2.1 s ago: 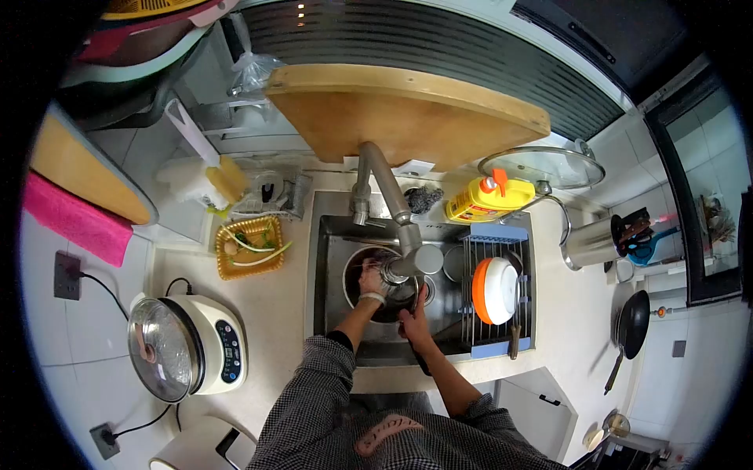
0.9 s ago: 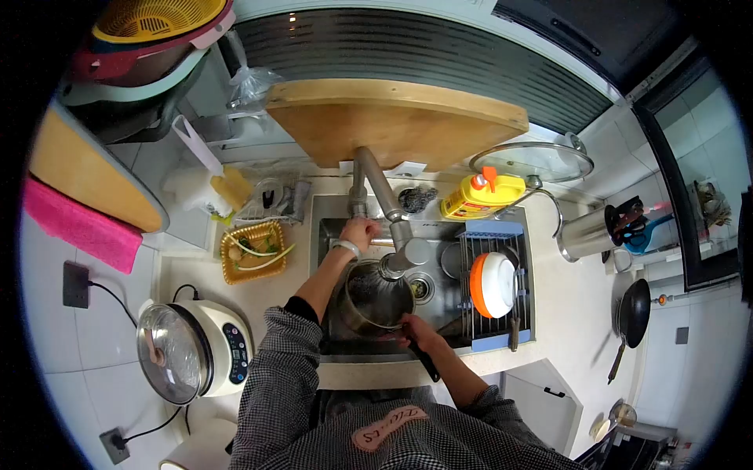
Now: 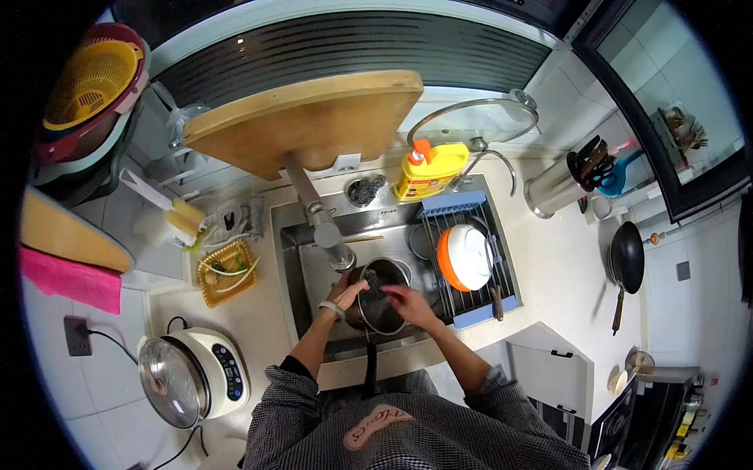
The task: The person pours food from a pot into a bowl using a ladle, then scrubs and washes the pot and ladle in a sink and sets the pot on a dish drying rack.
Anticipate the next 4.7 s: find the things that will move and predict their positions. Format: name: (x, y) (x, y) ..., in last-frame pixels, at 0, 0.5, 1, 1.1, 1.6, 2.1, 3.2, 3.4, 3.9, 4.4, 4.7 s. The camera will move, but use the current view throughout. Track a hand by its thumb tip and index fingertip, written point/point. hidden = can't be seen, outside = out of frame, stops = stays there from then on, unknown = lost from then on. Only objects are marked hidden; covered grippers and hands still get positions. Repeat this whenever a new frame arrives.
steel saucepan with black handle: (379, 296) (381, 292) (383, 286) (379, 284) (380, 286) (368, 278) (368, 275) (357, 275) (358, 282) (347, 272) (361, 269)
dark gray scouring cloth: (373, 286) (364, 312) (364, 278) (357, 299) (367, 270) (386, 281) (363, 294) hidden hidden hidden hidden
left hand: (363, 283)/(352, 271) (357, 284)/(352, 271) (354, 289)/(343, 272) (350, 291)/(342, 277) (352, 293)/(339, 274) (350, 282)/(332, 265) (341, 277)/(328, 267) (340, 268)/(322, 263) (337, 240)/(336, 223) (362, 273)/(364, 255) (344, 276)/(335, 260)
right hand: (387, 301)/(385, 298) (367, 320)/(362, 308) (362, 287)/(362, 273) (359, 305)/(352, 294) (372, 278)/(368, 270) (386, 289)/(380, 277) (371, 294)/(370, 285) (359, 302)/(350, 286) (380, 261)/(370, 273) (381, 248)/(365, 257) (403, 253)/(384, 253)

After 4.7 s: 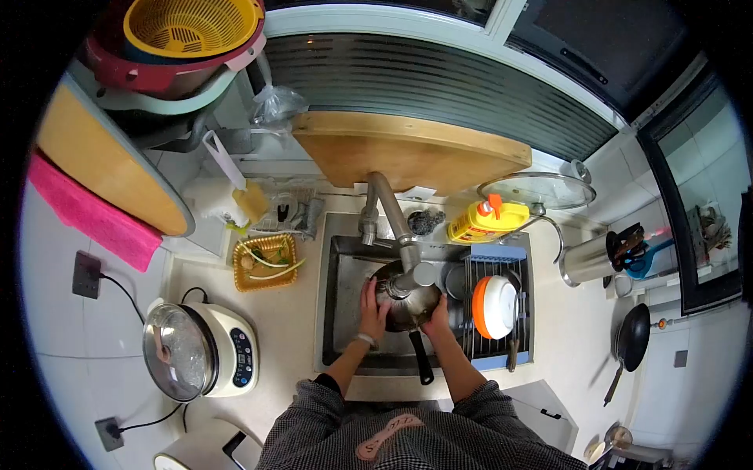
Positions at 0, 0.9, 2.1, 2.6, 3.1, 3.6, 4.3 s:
steel saucepan with black handle: (404, 296) (383, 303) (420, 305) (416, 316) (363, 321) (367, 337) (363, 341)
dark gray scouring cloth: hidden (383, 311) (448, 306) (451, 322) (490, 277) (459, 313) (421, 319)
left hand: (389, 299)/(383, 282) (367, 309)/(371, 304) (372, 252)/(373, 245) (368, 309)/(386, 310) (321, 335)/(333, 327) (326, 351)/(339, 344) (329, 357)/(342, 349)
right hand: (445, 291)/(426, 286) (389, 311)/(386, 312) (436, 340)/(441, 312) (446, 351)/(445, 331) (485, 308)/(486, 292) (454, 339)/(449, 331) (422, 328)/(425, 313)

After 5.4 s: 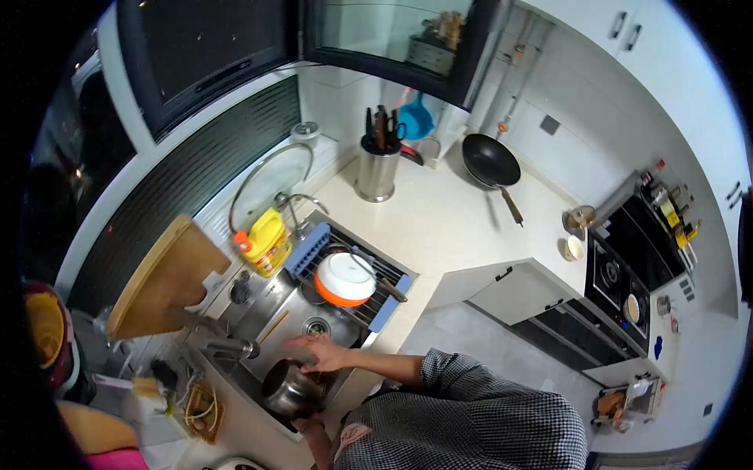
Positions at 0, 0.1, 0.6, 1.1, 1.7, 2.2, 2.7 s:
steel saucepan with black handle: (292, 389) (291, 384) (291, 369) (319, 278) (329, 261) stops
left hand: (286, 404)/(291, 394) (287, 403)/(291, 389) (287, 404)/(283, 383) (294, 351)/(298, 345) (290, 393)/(293, 390) (305, 355)/(308, 343) (316, 382)/(302, 370)
right hand: (307, 365)/(288, 342) (324, 352)/(309, 331) (365, 332)/(354, 310) (379, 286)/(383, 282) (381, 277)/(381, 268) (319, 323)/(315, 339) (334, 351)/(331, 334)

